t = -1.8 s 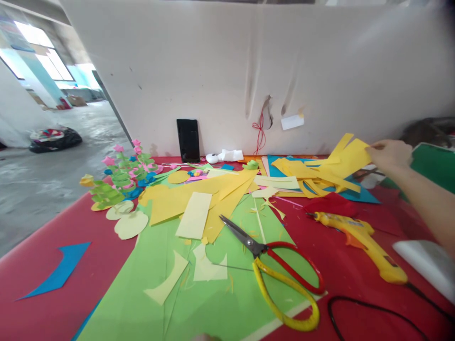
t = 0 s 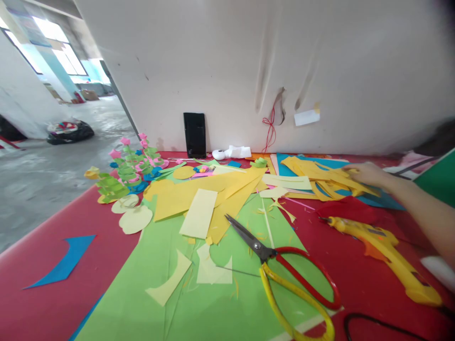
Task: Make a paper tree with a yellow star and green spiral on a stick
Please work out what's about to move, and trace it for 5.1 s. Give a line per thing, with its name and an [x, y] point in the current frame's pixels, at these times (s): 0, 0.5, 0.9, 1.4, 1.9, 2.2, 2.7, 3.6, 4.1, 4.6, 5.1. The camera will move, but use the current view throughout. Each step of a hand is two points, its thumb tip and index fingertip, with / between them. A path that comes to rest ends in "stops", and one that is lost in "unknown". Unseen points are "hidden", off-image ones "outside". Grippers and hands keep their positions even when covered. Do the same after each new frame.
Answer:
long yellow paper strip: hidden [364, 170] [337, 137] [260, 291] [224, 273] [215, 269] [245, 329] [234, 303] [232, 304] [251, 293] [251, 334]

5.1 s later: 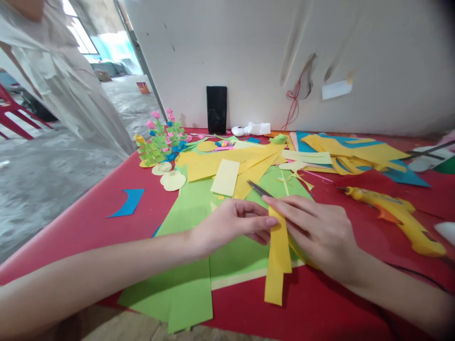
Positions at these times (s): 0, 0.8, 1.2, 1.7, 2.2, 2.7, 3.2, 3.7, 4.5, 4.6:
long yellow paper strip: [278, 246] [266, 228] [270, 225] [271, 225] [271, 226] [270, 227] [271, 227] [271, 226] [278, 216] [278, 217]
left hand: [281, 220]/[279, 225] [277, 219]/[270, 225] [275, 223]/[274, 222] [272, 226]/[273, 221] [269, 230]/[272, 220] [270, 231]/[271, 223] [270, 230]/[271, 221] [272, 231]/[271, 220] [277, 228]/[273, 231] [277, 229]/[272, 231]
right hand: [282, 216]/[264, 201] [283, 194]/[282, 200] [284, 195]/[285, 194] [279, 197]/[279, 194] [279, 200]/[278, 194] [273, 211]/[276, 210] [274, 209]/[280, 212] [274, 209]/[280, 212] [282, 201]/[291, 206] [282, 201]/[295, 208]

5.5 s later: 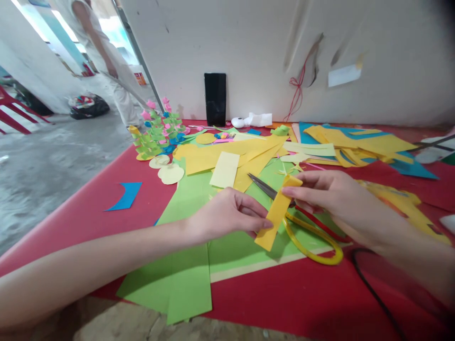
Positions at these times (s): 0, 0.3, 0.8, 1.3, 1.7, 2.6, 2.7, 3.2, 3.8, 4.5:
long yellow paper strip: [278, 212] [278, 214] [280, 214] [275, 226] [260, 237] [261, 244] [261, 243] [259, 240] [261, 252] [258, 229]
left hand: [275, 227]/[271, 226] [276, 230]/[267, 226] [277, 232]/[270, 225] [285, 233]/[275, 240] [283, 219]/[278, 239] [284, 221]/[287, 240] [283, 222]/[286, 240] [282, 222]/[276, 239] [288, 235]/[279, 252] [268, 224]/[266, 244]
right hand: [283, 193]/[288, 196] [293, 189]/[298, 191] [301, 180]/[304, 190] [294, 199]/[296, 203] [302, 178]/[296, 182] [276, 214]/[265, 187] [274, 213]/[266, 170] [272, 202]/[266, 206] [275, 211]/[277, 220] [289, 200]/[284, 206]

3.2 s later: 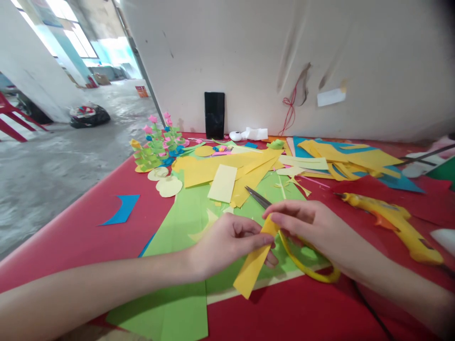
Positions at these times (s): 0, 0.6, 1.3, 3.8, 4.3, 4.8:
long yellow paper strip: [257, 257] [259, 270] [256, 245] [239, 229] stops
left hand: [279, 238]/[274, 256] [285, 251]/[277, 270] [266, 240]/[264, 262] [250, 227]/[256, 237] [251, 231]/[255, 245] [248, 224]/[253, 239]
right hand: [269, 217]/[263, 221] [272, 226]/[274, 235] [285, 215]/[281, 220] unknown

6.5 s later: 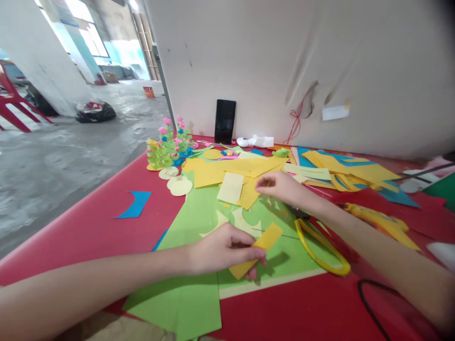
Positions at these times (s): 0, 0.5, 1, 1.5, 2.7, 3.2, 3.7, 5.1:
long yellow paper strip: [256, 251] [257, 223] [254, 251] [278, 189] [347, 212] [352, 205] [347, 197] [379, 226]
thin green wire stick: hidden [276, 235] [294, 240] [296, 217] hidden hidden hidden [305, 209]
left hand: [268, 253]/[267, 272] [257, 228]/[271, 241] [262, 229]/[258, 235] [284, 198]/[284, 195] [296, 204]/[307, 213] [296, 206]/[296, 192] [297, 203]/[298, 193] [304, 214]/[311, 222]
right hand: [255, 188]/[255, 187] [274, 226]/[277, 233] [287, 210]/[287, 215] [296, 224]/[294, 229] unknown

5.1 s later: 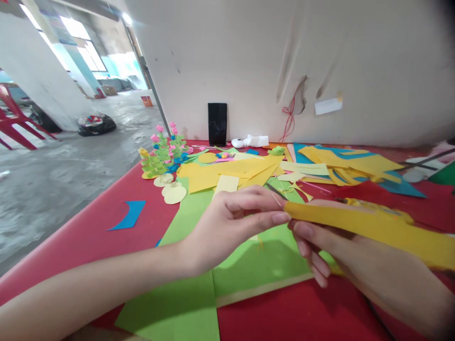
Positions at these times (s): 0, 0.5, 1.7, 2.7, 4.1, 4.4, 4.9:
long yellow paper strip: [366, 225] [365, 246] [322, 243] [331, 248] [326, 251] [331, 251] [331, 252]
thin green wire stick: [284, 212] hidden [286, 239] [291, 245] [290, 246] [293, 242] [293, 243]
left hand: [290, 217]/[297, 224] [291, 216]/[291, 226] [285, 225]/[287, 229] [289, 226]/[296, 229] [286, 233]/[295, 236] [285, 232]/[301, 237] [289, 232]/[301, 237]
right hand: [292, 226]/[296, 244] [285, 242]/[297, 251] [285, 239]/[275, 234] [289, 241]/[287, 259] [287, 244]/[285, 262] [289, 241]/[288, 255] [289, 240]/[287, 254]

